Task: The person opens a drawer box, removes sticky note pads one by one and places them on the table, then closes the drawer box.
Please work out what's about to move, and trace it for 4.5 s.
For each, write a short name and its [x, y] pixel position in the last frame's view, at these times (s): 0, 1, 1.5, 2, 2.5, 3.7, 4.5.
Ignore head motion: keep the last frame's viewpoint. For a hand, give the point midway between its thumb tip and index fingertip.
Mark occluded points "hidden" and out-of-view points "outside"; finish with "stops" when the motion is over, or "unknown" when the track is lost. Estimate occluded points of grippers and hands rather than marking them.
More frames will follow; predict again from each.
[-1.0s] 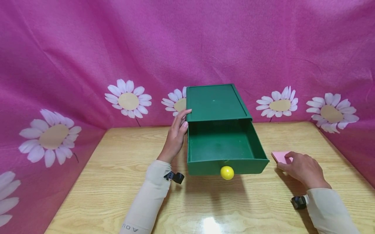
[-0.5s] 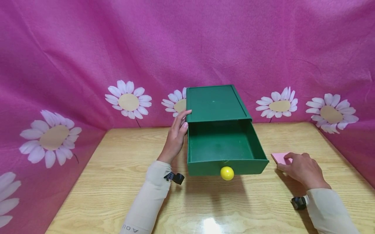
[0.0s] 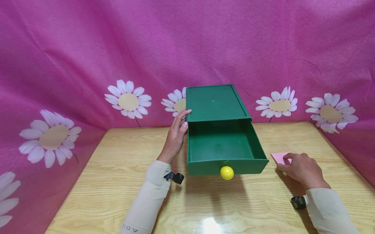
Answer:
right hand: [280, 161] [280, 161] [280, 161] [280, 162] [280, 162] [276, 154] [273, 150]

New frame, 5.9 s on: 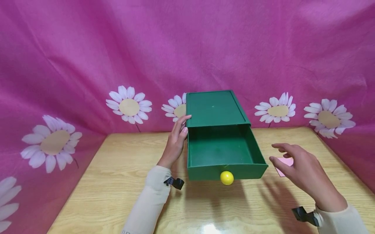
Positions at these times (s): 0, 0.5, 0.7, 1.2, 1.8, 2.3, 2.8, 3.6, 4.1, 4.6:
right hand: [269, 151] [269, 151] [269, 151] [269, 153] [271, 155] [270, 160] [265, 166] [260, 169] [253, 174] [242, 181]

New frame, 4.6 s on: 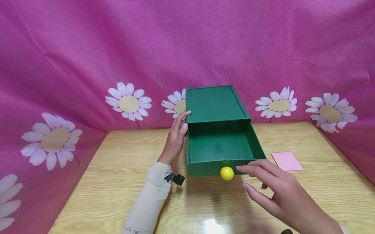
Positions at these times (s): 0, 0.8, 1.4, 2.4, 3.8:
right hand: [241, 177] [230, 180] [227, 179] [226, 177] [223, 168]

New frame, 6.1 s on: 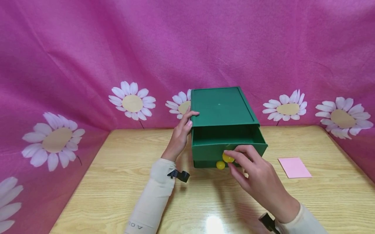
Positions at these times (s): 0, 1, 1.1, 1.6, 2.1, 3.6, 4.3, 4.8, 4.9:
green drawer with yellow knob: [228, 146] [227, 141] [227, 141] [226, 140] [226, 137] [226, 135] stops
right hand: [227, 159] [224, 150] [224, 149] [224, 146] [223, 142] [223, 139] stops

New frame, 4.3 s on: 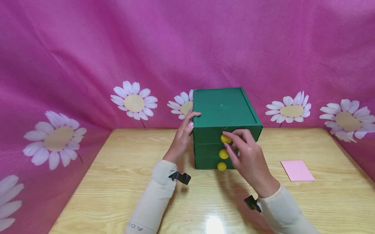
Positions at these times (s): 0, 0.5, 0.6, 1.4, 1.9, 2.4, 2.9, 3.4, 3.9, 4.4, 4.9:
right hand: [225, 140] [225, 140] [225, 140] [228, 141] [230, 146] [229, 151] [226, 155] [226, 154] [225, 155] stops

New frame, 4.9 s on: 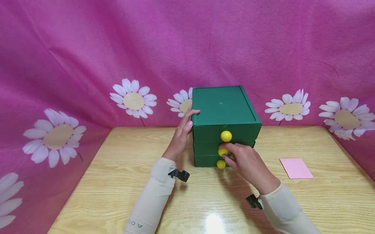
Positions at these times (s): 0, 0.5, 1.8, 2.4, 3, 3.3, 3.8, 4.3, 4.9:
green drawer with yellow knob: [224, 148] [224, 148] [224, 153] [224, 154] [225, 155] [225, 156] [225, 158] [226, 160] [227, 163]
right hand: [222, 153] [222, 153] [222, 159] [222, 161] [224, 164] [223, 166] [223, 169] [224, 174] [225, 178]

